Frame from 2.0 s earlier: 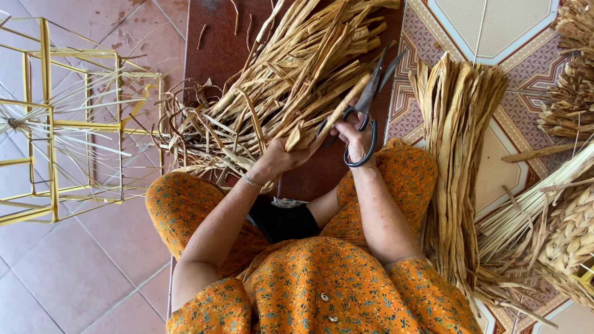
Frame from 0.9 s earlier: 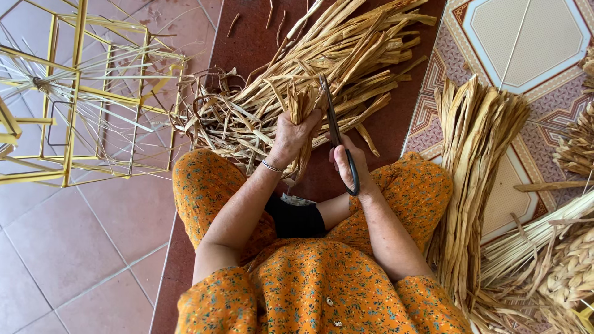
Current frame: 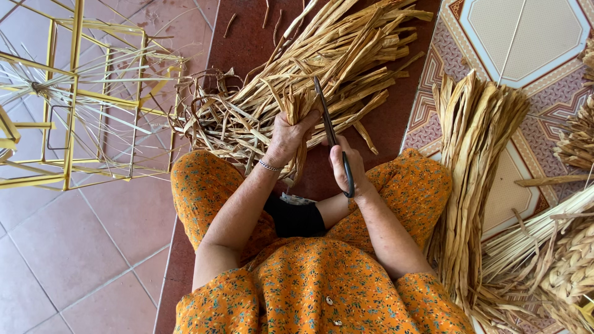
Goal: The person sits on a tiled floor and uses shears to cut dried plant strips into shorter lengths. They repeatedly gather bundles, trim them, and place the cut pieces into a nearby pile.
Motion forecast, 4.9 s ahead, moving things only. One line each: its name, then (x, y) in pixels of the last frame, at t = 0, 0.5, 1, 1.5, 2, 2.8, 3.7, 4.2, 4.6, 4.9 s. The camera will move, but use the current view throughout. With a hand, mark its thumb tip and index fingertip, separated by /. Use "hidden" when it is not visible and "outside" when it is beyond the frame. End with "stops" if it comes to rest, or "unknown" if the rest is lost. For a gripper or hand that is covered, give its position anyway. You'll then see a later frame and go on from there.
black-handled metal shears: (332, 136) (396, 125) (419, 128) (359, 125) (353, 127) (337, 132) (332, 135) (332, 135) (333, 135) (393, 119)
small bunch of dried plant strips: (295, 111) (274, 97) (311, 127) (310, 103) (307, 108) (305, 104) (297, 100) (296, 103) (299, 103) (303, 105)
left hand: (315, 115)/(316, 115) (286, 86)/(276, 86) (346, 120)/(350, 113) (325, 111)/(327, 103) (324, 112)/(325, 110) (324, 110)/(323, 107) (316, 102)/(316, 104) (317, 108)/(316, 112) (321, 111)/(319, 118) (320, 116)/(318, 111)
right hand: (337, 145)/(325, 141) (414, 126)/(381, 121) (437, 132)/(405, 120) (366, 129)/(352, 121) (352, 134)/(348, 127) (341, 138)/(334, 130) (336, 142)/(329, 140) (337, 142)/(329, 140) (341, 137)/(327, 142) (410, 117)/(378, 115)

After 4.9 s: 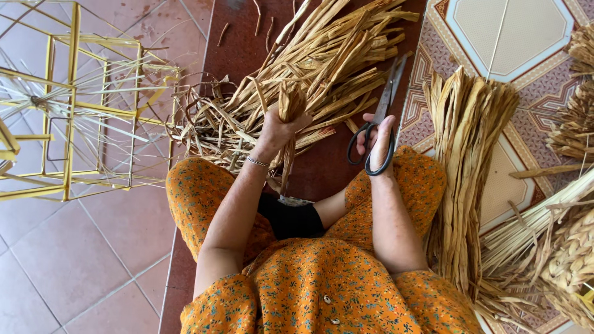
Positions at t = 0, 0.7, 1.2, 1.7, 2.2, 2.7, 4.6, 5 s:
black-handled metal shears: (380, 119) (381, 125) (353, 117) (319, 131) (287, 144) (291, 142) hidden (321, 125)
small bunch of dried plant strips: (291, 109) (303, 135) (295, 120) (269, 111) (243, 112) (250, 114) (220, 84) (210, 78)
left hand: (307, 119)/(306, 115) (329, 131)/(328, 119) (313, 125)/(313, 117) (289, 115)/(289, 107) (266, 110)/(264, 105) (273, 116)/(272, 115) unknown
right hand: (396, 116)/(366, 115) (363, 127)/(368, 120) (330, 129)/(339, 112) (304, 147)/(308, 125) (301, 154)/(290, 141) (300, 150)/(295, 141) (226, 171)/(199, 80) (248, 144)/(246, 133)

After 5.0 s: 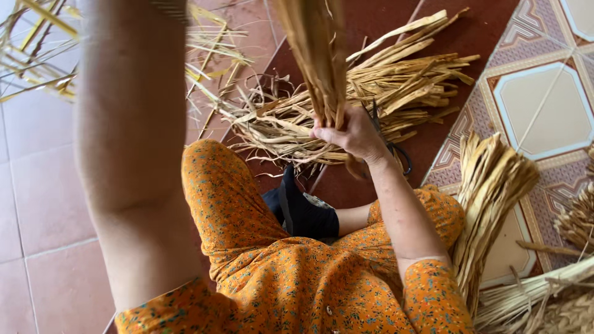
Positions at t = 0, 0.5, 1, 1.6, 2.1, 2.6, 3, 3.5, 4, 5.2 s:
black-handled metal shears: (384, 141) (384, 141) (384, 141) (384, 141) (384, 141) (381, 142) (380, 154) (372, 182) (386, 136) (378, 139)
small bunch of dried plant strips: (320, 65) (416, 37) (349, 60) (410, 125) (333, 109) (317, 102) (311, 98) (324, 94) (332, 103) (335, 114)
left hand: outside outside (160, 22)/(174, 21) (373, 159)/(368, 102) (334, 114)/(340, 108) (319, 95)/(326, 97) (312, 95)/(315, 98) (320, 97)/(324, 100) (330, 107)/(329, 116) (338, 120)/(336, 112)
right hand: (320, 132)/(321, 122) (396, 91)/(400, 84) (514, 64)/(510, 75) (391, 121)/(395, 127) (391, 145)/(401, 142) (377, 172)/(389, 156) (379, 173)/(387, 169) (369, 211)/(366, 182) (362, 172)/(389, 138) (361, 167)/(378, 141)

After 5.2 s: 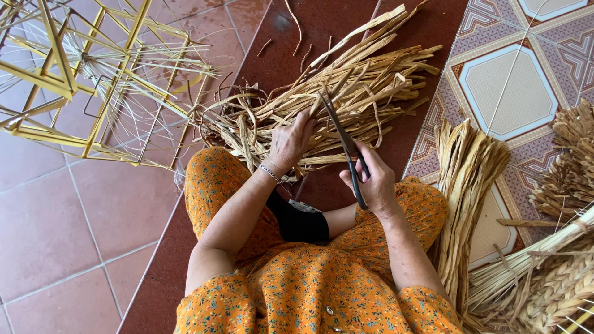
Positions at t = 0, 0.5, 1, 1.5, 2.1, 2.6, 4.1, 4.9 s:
black-handled metal shears: (349, 148) (348, 146) (348, 148) (360, 162) (336, 152) (352, 151) (372, 149) (353, 145)
small bunch of dried plant strips: (308, 116) (307, 112) (305, 112) (277, 112) (286, 115) (263, 110) (253, 115) (257, 121)
left hand: (312, 122)/(309, 114) (309, 119)/(307, 107) (308, 118)/(307, 115) (285, 110)/(289, 106) (297, 118)/(300, 120) (276, 110)/(279, 108) (259, 117)/(263, 114) (261, 125)/(264, 124)
right hand: (339, 170)/(354, 141) (339, 171)/(354, 139) (345, 166)/(348, 142) (365, 180)/(354, 151) (337, 166)/(334, 143) (359, 168)/(342, 149) (388, 158)/(353, 153) (376, 148)/(338, 149)

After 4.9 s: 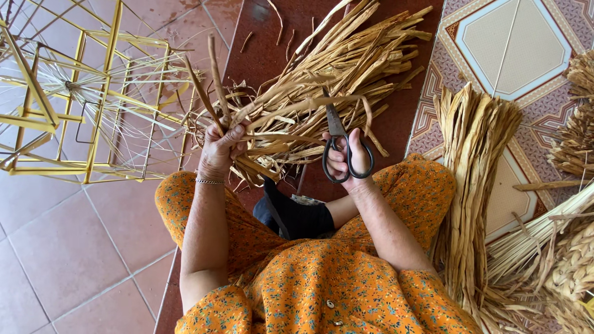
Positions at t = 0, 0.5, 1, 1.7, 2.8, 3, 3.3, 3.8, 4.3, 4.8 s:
black-handled metal shears: (337, 130) (339, 174) (334, 157) (344, 121) (338, 132) stops
small bunch of dried plant strips: (232, 122) (212, 111) (208, 115) (214, 106) (412, 173) (467, 187) (478, 216) (490, 205) (490, 205) hidden
large bundle of dried plant strips: (470, 181) (470, 181) (470, 181) (470, 181) (470, 181) (470, 181) (470, 181) (470, 181) (473, 189) (496, 212)
left hand: (241, 126)/(244, 125) (214, 112)/(219, 108) (209, 114)/(212, 108) (220, 103)/(213, 87) (347, 113)/(359, 113) (436, 118)/(441, 118) (452, 159)/(441, 144) (431, 156)/(430, 151) (428, 156)/(426, 147) (394, 145)/(394, 135)
right hand: (361, 129)/(324, 137) (362, 180)/(325, 179) (352, 154)/(323, 159) (338, 150)/(354, 128) (436, 206)/(438, 200) (476, 259)/(485, 252) (479, 255)/(475, 245) (459, 264)/(446, 253) (420, 229)/(472, 212) (477, 235)/(499, 220)

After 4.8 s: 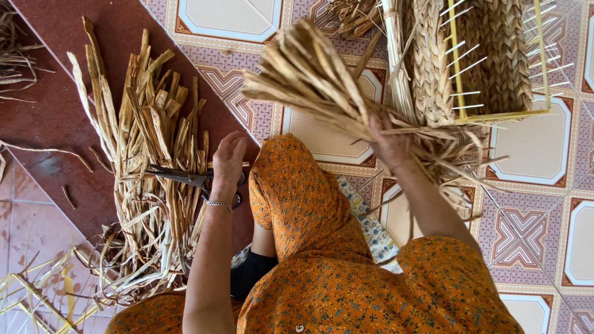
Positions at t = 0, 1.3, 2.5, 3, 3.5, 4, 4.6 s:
black-handled metal shears: (197, 180) (198, 162) (217, 111) (209, 142) (202, 175) stops
large bundle of dried plant strips: (357, 111) (348, 118) stops
single dried plant strip: hidden hidden hidden (157, 152) (150, 176) (153, 175) (158, 173)
left hand: (243, 141)/(238, 132) (179, 191)/(171, 187) (173, 174)/(166, 169) (161, 160)/(158, 156) (158, 172)/(157, 165) (160, 171)/(160, 164) (168, 172)/(172, 171)
right hand: (367, 135)/(366, 113) (225, 175)/(223, 166) (211, 121)/(203, 123) (207, 148)/(197, 148) (197, 189)/(195, 177) (201, 187)/(202, 177) (201, 179)/(204, 182)

